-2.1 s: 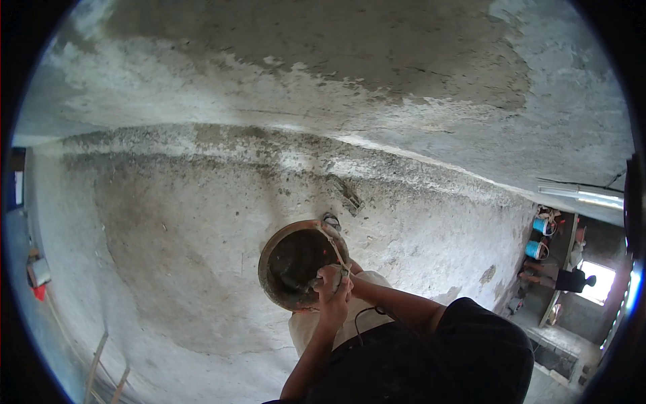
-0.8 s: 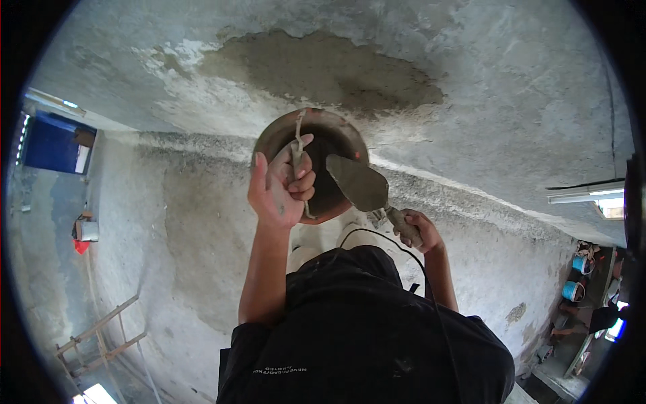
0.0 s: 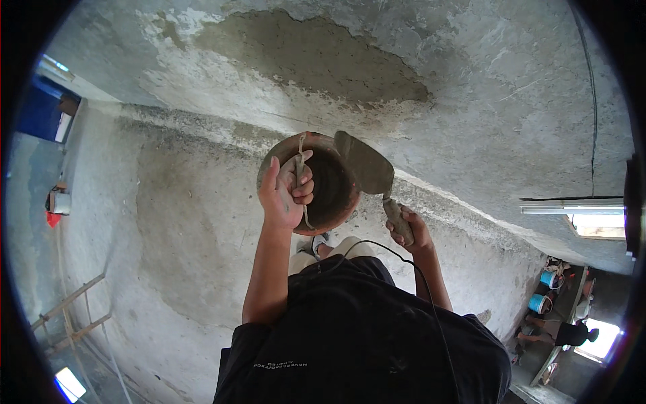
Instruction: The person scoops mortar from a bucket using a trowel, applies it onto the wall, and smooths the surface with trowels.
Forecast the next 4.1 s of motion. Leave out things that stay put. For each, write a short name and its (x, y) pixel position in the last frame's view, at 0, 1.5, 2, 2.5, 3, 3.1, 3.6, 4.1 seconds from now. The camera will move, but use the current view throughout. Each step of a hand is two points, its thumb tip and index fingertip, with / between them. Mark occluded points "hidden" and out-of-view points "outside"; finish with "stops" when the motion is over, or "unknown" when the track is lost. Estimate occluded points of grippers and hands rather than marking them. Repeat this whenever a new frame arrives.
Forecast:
orange mortar bucket: (311, 183) (293, 221) (295, 226) (293, 227) (297, 227) (299, 226) (303, 225) (304, 234)
pointed trowel: (373, 177) (397, 116) (403, 104) (430, 102) (407, 123) (412, 100) (379, 117) (380, 159)
left hand: (271, 155)/(311, 153) (258, 242)/(278, 226) (260, 246)/(281, 231) (260, 246)/(282, 231) (264, 245)/(285, 232) (266, 244)/(288, 231) (270, 245)/(293, 232) (277, 238)/(297, 227)
right hand: (406, 211)/(390, 208) (412, 151)/(413, 140) (410, 135)/(408, 124) (440, 143)/(442, 133) (428, 155)/(426, 145) (429, 141)/(429, 133) (403, 146)/(400, 137) (400, 177)/(394, 159)

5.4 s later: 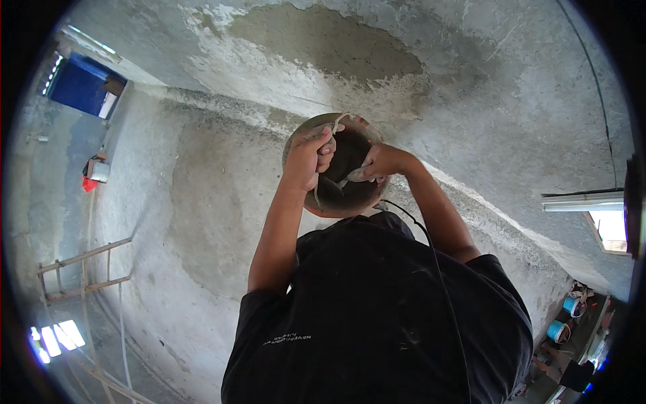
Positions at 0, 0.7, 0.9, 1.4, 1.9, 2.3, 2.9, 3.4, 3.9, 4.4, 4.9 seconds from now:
orange mortar bucket: (336, 165) (317, 153) (317, 160) (311, 162) (293, 177) (296, 185) (300, 194) (294, 198) (301, 197) (288, 176) (323, 154)
pointed trowel: (341, 182) (386, 143) (401, 120) (405, 77) (404, 72) (405, 85) (397, 84) (417, 71) (415, 68) (396, 123) (343, 154)
left hand: (327, 127)/(339, 129) (276, 119)/(311, 121) (280, 122)/(313, 125) (265, 152)/(297, 151) (257, 181)/(284, 178) (260, 194)/(286, 189) (266, 202)/(291, 199) (262, 206)/(287, 202) (268, 205)/(293, 200) (263, 190)/(268, 166) (296, 178)/(309, 151)
right hand: (361, 176)/(370, 179) (430, 174)/(414, 171) (435, 159)/(422, 156) (431, 114)/(427, 108) (426, 110)/(422, 100) (421, 120)/(419, 113) (421, 117)/(413, 106) (438, 109)/(431, 100) (431, 104)/(425, 93) (428, 156)/(431, 135) (379, 173)/(372, 151)

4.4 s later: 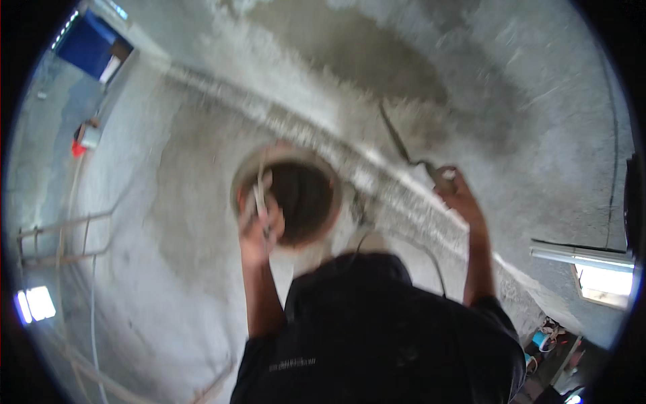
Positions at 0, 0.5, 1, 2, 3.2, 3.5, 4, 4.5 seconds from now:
orange mortar bucket: (289, 197) (336, 186) (369, 193) (345, 213) (264, 212) (271, 200) (274, 163) (277, 168)
pointed trowel: (409, 151) (352, 181) (365, 214) (369, 227) (374, 222) (384, 181) (408, 101) (398, 103)
left hand: (260, 210)/(267, 179) (303, 212)/(319, 177) (346, 212)/(357, 188) (363, 215)/(378, 191) (210, 184)/(277, 165) (223, 172)/(279, 161) (209, 161)/(253, 154) (215, 166)/(248, 161)
right hand: (436, 193)/(442, 171) (386, 207)/(383, 184) (386, 238)/(385, 223) (414, 245)/(401, 238) (401, 281)/(388, 266) (406, 250)/(395, 228) (406, 154)/(417, 142) (407, 145)/(415, 125)

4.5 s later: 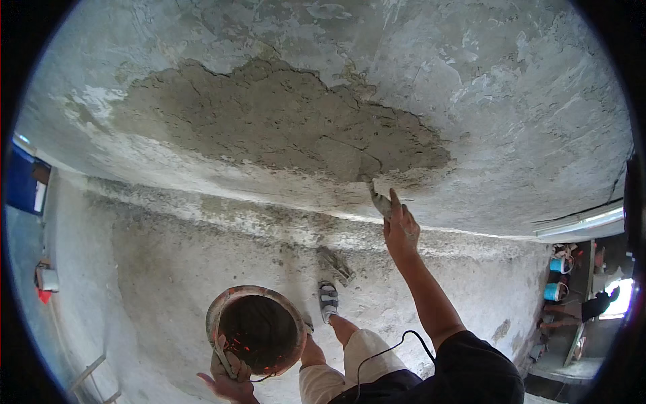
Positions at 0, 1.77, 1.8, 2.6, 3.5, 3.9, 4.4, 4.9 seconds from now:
orange mortar bucket: (256, 331) (251, 327) (251, 327) (243, 330) (251, 328) (252, 326) (268, 307) (280, 303)
pointed trowel: (359, 168) (407, 152) (403, 145) (417, 190) (381, 166) (437, 174) (294, 315) (310, 307)
left hand: (191, 370)/(218, 337) (199, 362)/(228, 331) (199, 362)/(228, 331) (193, 366)/(219, 337) (197, 367)/(224, 336) (202, 361)/(231, 330) (224, 345)/(261, 313) (234, 335)/(263, 328)
right hand: (390, 219)/(394, 192) (423, 223)/(435, 211) (425, 219)/(436, 207) (438, 240)/(445, 228) (413, 216)/(418, 201) (446, 236)/(456, 223) (343, 332)/(339, 319) (366, 286)/(368, 282)

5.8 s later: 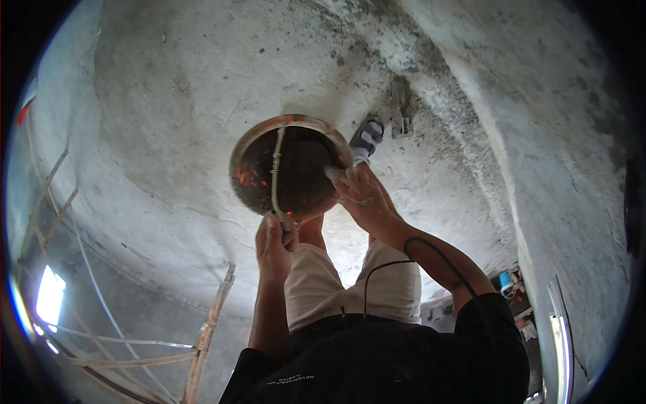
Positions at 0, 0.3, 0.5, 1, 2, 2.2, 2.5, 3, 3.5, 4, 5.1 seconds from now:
orange mortar bucket: (291, 169) (312, 228) (327, 334) outside outside outside outside outside outside hidden (42, 313)
pointed trowel: (323, 169) (333, 248) (331, 382) outside outside (462, 395) (441, 379) (439, 371) (459, 340) hidden hidden
left hand: (267, 214)/(286, 226) (331, 293)/(341, 297) (382, 387)/(386, 377) outside outside outside outside outside unknown
right hand: (343, 195)/(334, 171) (385, 225)/(386, 198) (385, 293)/(390, 261) (405, 359)/(416, 332) (466, 353)/(482, 327) (461, 344)/(482, 320) (453, 340)/(469, 312) (484, 333)/(470, 314) (489, 319)/(469, 309) (519, 403)/(552, 372) (608, 147)/(613, 151)

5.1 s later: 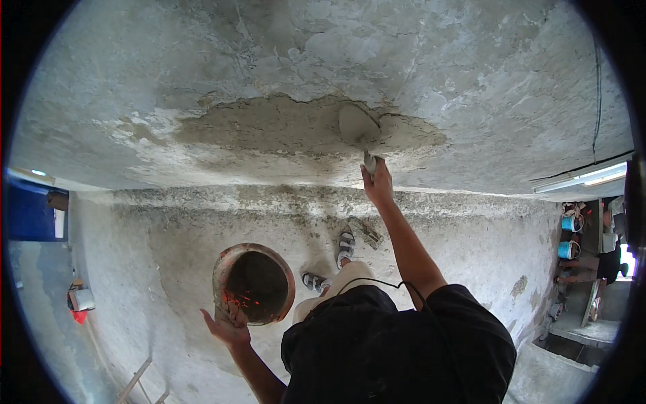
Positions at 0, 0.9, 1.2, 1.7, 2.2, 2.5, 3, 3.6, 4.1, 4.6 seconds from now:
orange mortar bucket: (253, 284) (257, 304) (275, 283) (355, 269) (349, 261) (316, 294) (310, 341) (298, 295) (312, 314) (304, 318)
pointed trowel: (361, 133) (338, 181) (323, 281) (353, 262) (309, 293) stops
rectangular finishing trowel: (366, 233) (366, 233) (366, 233) (366, 233) (366, 233) (366, 233) (376, 230) (399, 133) (365, 148) (404, 111)
left hand: (199, 308)/(225, 305) (211, 312)/(236, 312) (266, 280)/(280, 289) (344, 269)/(348, 282) (325, 289)/(331, 300) (307, 329)/(313, 337) (295, 359)/(302, 359) (281, 337)/(292, 340) (294, 330)/(301, 332) (284, 339)/(293, 340)
right hand: (365, 171)/(372, 162) (339, 222)/(348, 214) (354, 296)/(351, 283) (376, 273)/(373, 259) (412, 230)/(415, 229) (381, 245)/(385, 239) (375, 241)/(376, 237) (410, 167)/(423, 163) (386, 164)/(382, 154) (413, 154)/(422, 144)

